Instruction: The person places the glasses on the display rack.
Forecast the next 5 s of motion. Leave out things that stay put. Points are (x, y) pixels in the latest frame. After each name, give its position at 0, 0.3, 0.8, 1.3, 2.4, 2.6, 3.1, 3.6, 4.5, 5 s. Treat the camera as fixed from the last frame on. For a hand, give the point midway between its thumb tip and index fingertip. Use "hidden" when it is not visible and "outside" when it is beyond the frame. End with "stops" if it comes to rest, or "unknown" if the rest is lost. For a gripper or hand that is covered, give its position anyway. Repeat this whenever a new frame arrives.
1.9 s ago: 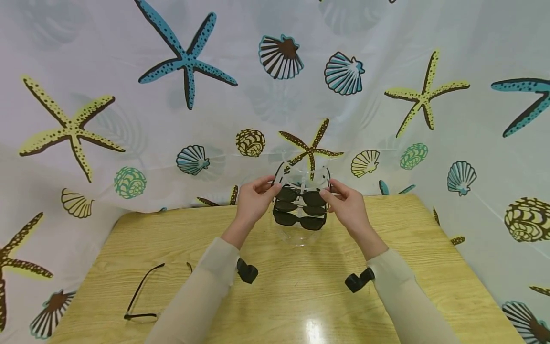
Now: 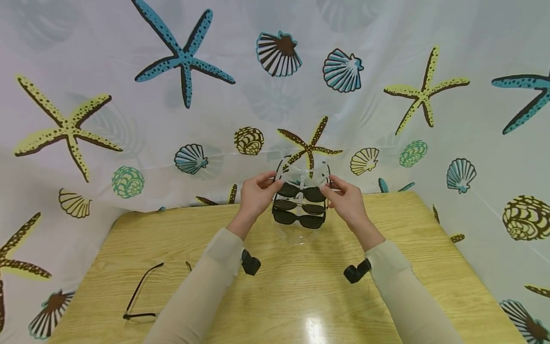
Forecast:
left hand: (265, 176) (265, 176) (265, 176) (247, 186) (160, 253) (142, 259) (127, 274) (128, 278) (129, 285) (136, 281)
right hand: (306, 180) (307, 180) (307, 179) (308, 185) (228, 249) (218, 260) (199, 274) (190, 280) (179, 288) (187, 281)

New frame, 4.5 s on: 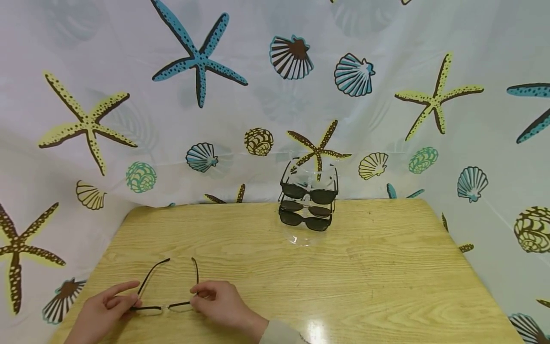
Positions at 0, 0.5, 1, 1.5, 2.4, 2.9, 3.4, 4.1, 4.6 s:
half-rim clear-lens eyeglasses: (164, 307) (173, 301) (187, 290) (198, 281) (220, 262) (237, 246) (251, 231) (267, 214) (282, 202)
left hand: (138, 277) (144, 274) (157, 266) (165, 258) (188, 240) (200, 226) (217, 213) (232, 196) (246, 186)
right hand: (186, 283) (194, 277) (207, 265) (215, 257) (239, 238) (252, 227) (267, 213) (282, 199) (296, 191)

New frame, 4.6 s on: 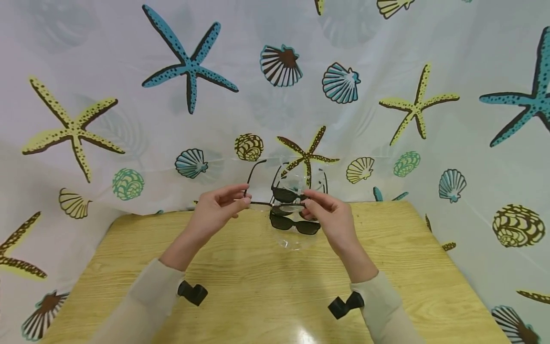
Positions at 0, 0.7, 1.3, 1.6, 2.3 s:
half-rim clear-lens eyeglasses: (275, 204) (292, 194) (297, 187) (299, 182) (301, 179)
left hand: (238, 190) (253, 180) (259, 172) (261, 170) (264, 167)
right hand: (287, 195) (300, 186) (305, 179) (306, 176) (307, 173)

